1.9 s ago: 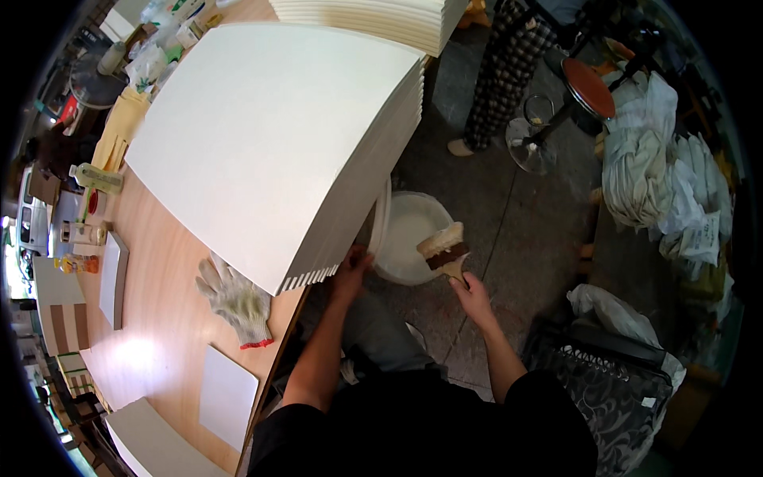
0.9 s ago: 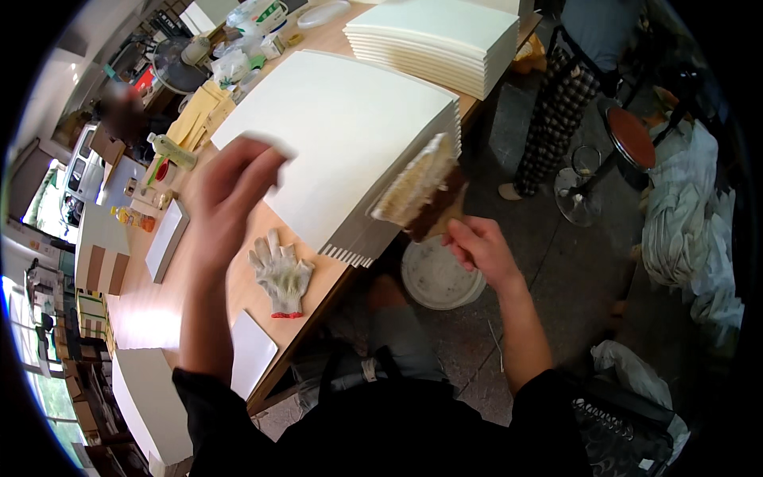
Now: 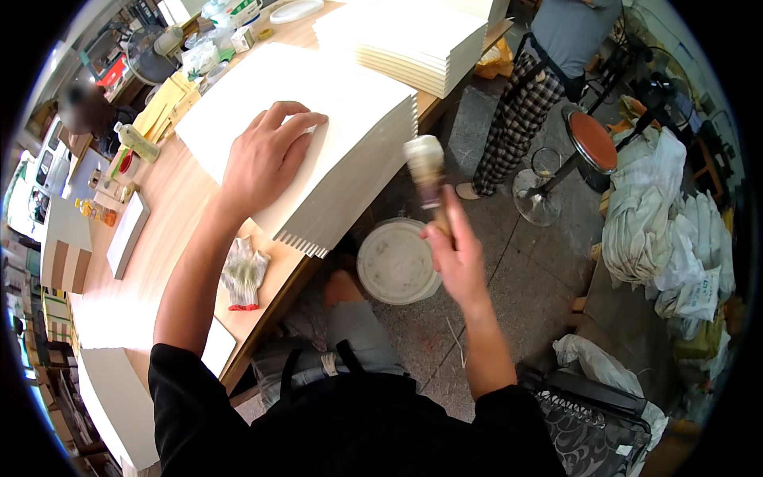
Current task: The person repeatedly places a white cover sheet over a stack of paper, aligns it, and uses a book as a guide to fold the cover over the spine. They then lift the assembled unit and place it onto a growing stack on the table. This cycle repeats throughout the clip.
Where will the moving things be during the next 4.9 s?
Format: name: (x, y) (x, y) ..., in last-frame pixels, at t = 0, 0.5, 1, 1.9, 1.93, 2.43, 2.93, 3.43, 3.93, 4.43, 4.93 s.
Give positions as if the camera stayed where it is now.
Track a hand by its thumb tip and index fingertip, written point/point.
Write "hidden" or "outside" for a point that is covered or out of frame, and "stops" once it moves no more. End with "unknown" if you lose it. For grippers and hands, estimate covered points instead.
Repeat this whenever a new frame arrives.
wide wooden glue brush: (430, 185) (388, 186) (394, 207) (332, 287) (353, 269) (358, 253) (360, 219) (367, 191) (403, 232) (442, 141) (396, 165)
left hand: (301, 138)/(318, 120) (305, 133)/(321, 118) (309, 131)/(325, 116) (306, 128)/(321, 113) (304, 128)/(319, 114) (304, 132)/(319, 116) (303, 132)/(317, 117) (305, 132)/(318, 117) (312, 133)/(331, 107) (309, 138)/(330, 120) (306, 137)/(327, 120)
right hand: (427, 228)/(432, 197) (406, 222)/(410, 190) (405, 234)/(408, 209) (366, 297)/(361, 273) (377, 293)/(371, 269) (378, 300)/(373, 271) (371, 270)/(370, 235) (369, 254)/(372, 220) (411, 257)/(414, 236) (446, 157)/(469, 158) (421, 171)/(441, 164)

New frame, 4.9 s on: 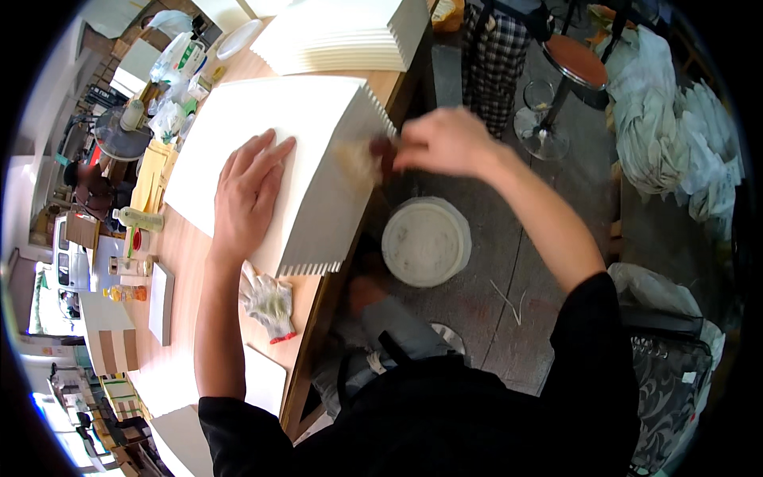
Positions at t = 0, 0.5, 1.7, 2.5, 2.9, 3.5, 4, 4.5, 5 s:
wide wooden glue brush: (379, 156) (421, 109) (474, 114) (431, 244) (427, 249) stops
thin block of cream paper sheets: (262, 155) (262, 155) (262, 155) (262, 155) (262, 155) (262, 155) (259, 136) (235, 126) (146, 189)
left hand: (277, 167)/(291, 143) (281, 159)/(294, 134) (290, 153)/(296, 127) (238, 418)/(225, 413) (261, 408)/(242, 401) (204, 329)/(186, 311) (256, 221)/(252, 211) (214, 196)/(203, 199) (122, 298)/(124, 290)
right hand: (406, 153)/(426, 138) (442, 122)/(447, 115) (481, 135)/(476, 119) (438, 270)/(428, 253) (266, 349)/(248, 341) (247, 352)/(235, 343) (265, 321)/(252, 296) (287, 288)/(278, 242) (286, 269)/(287, 228)

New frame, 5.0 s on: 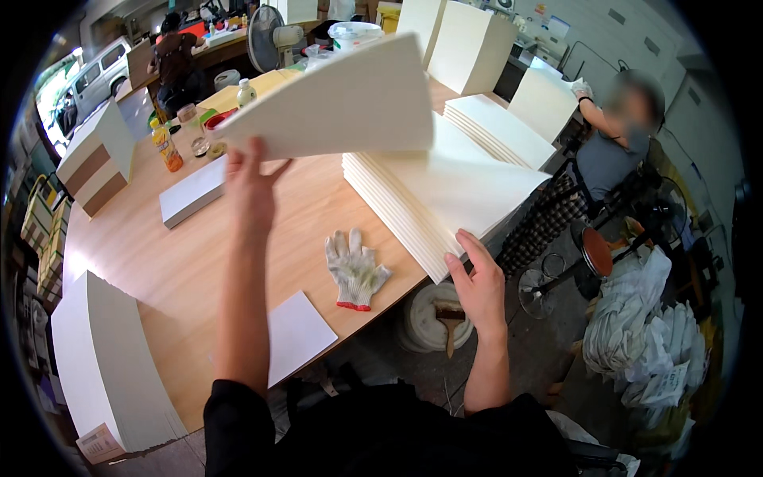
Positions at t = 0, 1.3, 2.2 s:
thin block of cream paper sheets: (340, 105) (243, 275) (254, 277)
left hand: (252, 142)/(257, 139) (178, 319)/(190, 308) (201, 343)/(202, 345)
right hand: (451, 256)/(465, 235) (307, 268)/(294, 269) (308, 281)/(308, 275)

